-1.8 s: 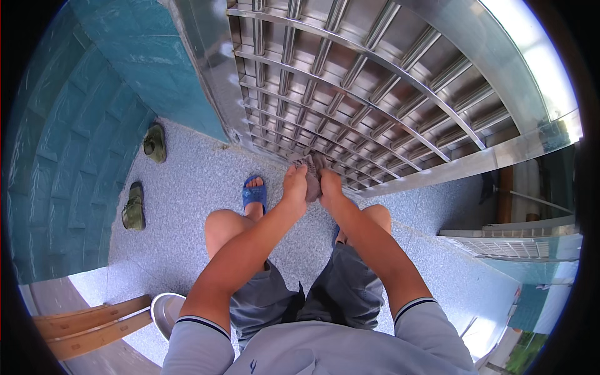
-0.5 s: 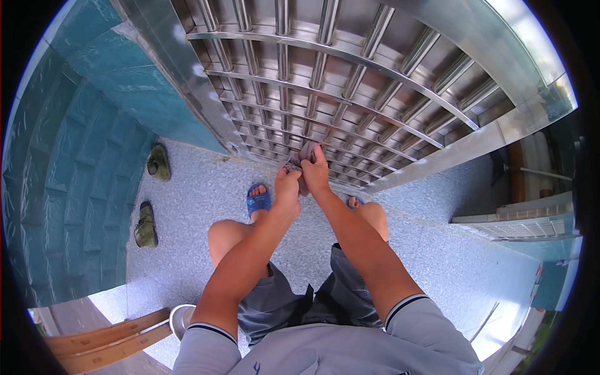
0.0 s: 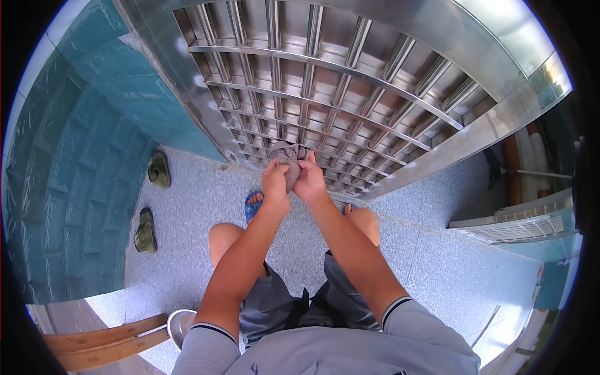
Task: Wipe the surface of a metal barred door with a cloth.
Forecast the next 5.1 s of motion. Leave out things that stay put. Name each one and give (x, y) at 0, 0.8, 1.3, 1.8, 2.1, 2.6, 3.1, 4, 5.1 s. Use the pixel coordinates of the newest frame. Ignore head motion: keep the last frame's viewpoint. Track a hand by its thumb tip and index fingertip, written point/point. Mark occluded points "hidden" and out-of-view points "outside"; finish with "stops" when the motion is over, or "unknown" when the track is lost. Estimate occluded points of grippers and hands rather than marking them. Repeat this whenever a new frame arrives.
gray-brown cloth: (290, 162) (296, 179) (323, 172) (315, 181) (325, 218) (324, 195) (327, 184) (292, 191) (294, 165)
left hand: (286, 166)/(285, 157) (294, 177)/(291, 166) (321, 167)/(312, 149) (317, 174)/(308, 159) (322, 197)/(321, 195) (301, 202)/(300, 198) (303, 191)/(310, 183) (312, 190)/(313, 187) (302, 160)/(299, 160)
right hand: (298, 162)/(303, 146) (306, 175)/(308, 157) (327, 201)/(327, 192) (335, 207)/(327, 199) (332, 212)/(326, 210) (332, 184)/(319, 162) (345, 178)/(327, 146) (333, 187)/(334, 167) (320, 217)/(313, 205)

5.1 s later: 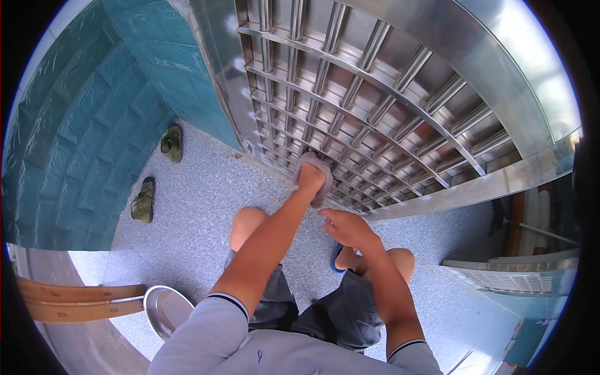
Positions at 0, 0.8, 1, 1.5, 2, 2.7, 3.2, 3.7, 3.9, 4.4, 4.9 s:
gray-brown cloth: (315, 172) (324, 167) (316, 166) (309, 167) (318, 177) (314, 166) (312, 182) (295, 155) (295, 155) (311, 163) (308, 160)
left hand: (324, 168)/(320, 167) (330, 163)/(335, 160) (329, 180)/(328, 182) (320, 184)/(317, 187) (321, 168)/(320, 165) (322, 179)/(323, 174) (313, 179)/(315, 175) (301, 172)/(298, 167) (303, 171)/(299, 165) (309, 154)/(312, 151) (310, 159)/(305, 154)

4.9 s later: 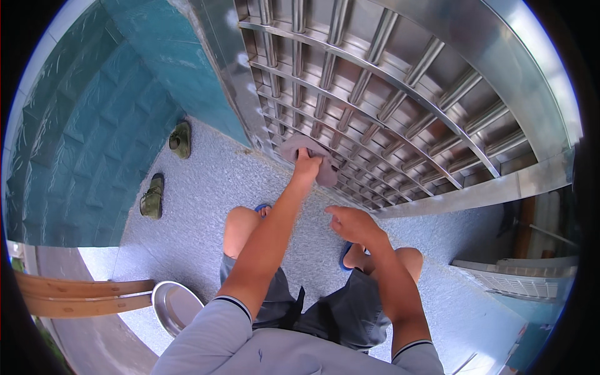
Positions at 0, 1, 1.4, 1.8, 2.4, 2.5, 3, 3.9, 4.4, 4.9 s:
gray-brown cloth: (313, 156) (303, 196) (295, 152) (323, 186) (291, 141) (281, 139) (282, 142) (296, 151) (283, 141) (285, 145)
left hand: (315, 155)/(310, 149) (302, 176)/(303, 179) (310, 160)/(307, 164) (307, 170)/(309, 175) (296, 141)/(295, 134) (295, 144)/(296, 136) (294, 159)/(289, 152) (298, 148)/(296, 153) (303, 135)/(300, 144) (288, 161)/(286, 157)
right hand: (335, 224)/(330, 212) (329, 224)/(323, 211) (330, 223)/(323, 212) (326, 222)/(320, 209) (331, 223)/(326, 211) (329, 222)/(324, 210) (324, 222)/(318, 212) (333, 222)/(328, 210) (327, 224)/(321, 212) (321, 222)/(315, 211)

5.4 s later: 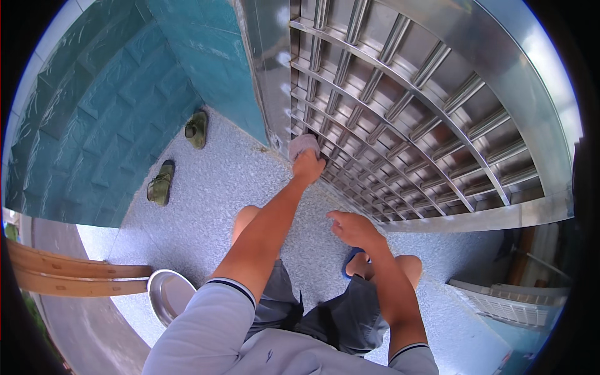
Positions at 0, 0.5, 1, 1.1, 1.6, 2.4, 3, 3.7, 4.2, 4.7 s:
gray-brown cloth: (303, 145) (338, 190) (372, 151) (372, 149) (367, 162) (289, 132) (290, 138) (283, 134) (309, 156) (310, 144)
left hand: (318, 159)/(313, 156) (333, 176)/(331, 175) (379, 173)/(373, 169) (378, 171)/(374, 166) (366, 176)/(358, 169) (306, 142)/(300, 134) (298, 152)/(296, 142) (293, 153)/(289, 147) (307, 139)/(302, 138) (305, 132)/(305, 131)

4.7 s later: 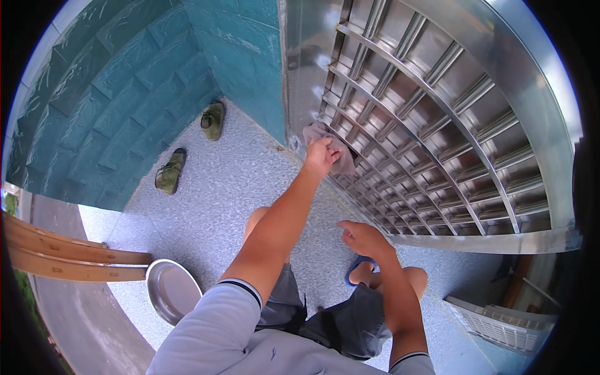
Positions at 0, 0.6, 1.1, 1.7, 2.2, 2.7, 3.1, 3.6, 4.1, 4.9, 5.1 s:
gray-brown cloth: (332, 150) (321, 151) (307, 141) (315, 157) (309, 156) (309, 154) (332, 169) (304, 149) (312, 148) (323, 172) (335, 191)
left hand: (329, 138)/(328, 136) (326, 144)/(323, 144) (320, 156)/(312, 153) (314, 156)/(315, 150) (314, 168)/(313, 163) (321, 168)/(316, 159) (324, 150)/(320, 150) (314, 158)/(312, 153) (321, 161)/(320, 150) (323, 165)/(320, 163) (334, 182)/(337, 179)

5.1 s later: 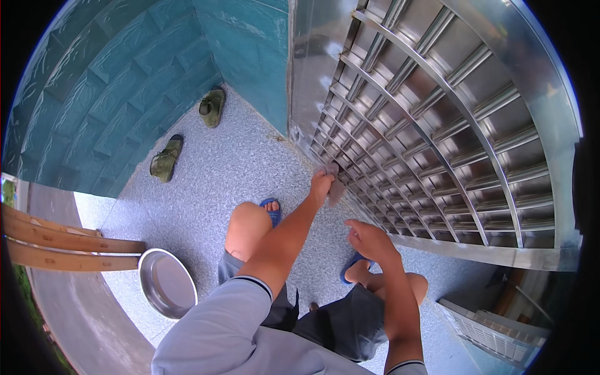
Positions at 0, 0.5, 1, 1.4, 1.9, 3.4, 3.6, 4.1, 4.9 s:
gray-brown cloth: (333, 185) (318, 152) (328, 174) (339, 167) (312, 154) (337, 203) (331, 163) (336, 190) (332, 162)
left hand: (333, 176)/(335, 173) (325, 166)/(324, 159) (330, 166)/(330, 159) (337, 155)/(338, 151) (334, 164)/(327, 153) (335, 176)/(338, 176) (337, 174)/(335, 167) (342, 178)/(338, 167) (342, 175)/(340, 165)

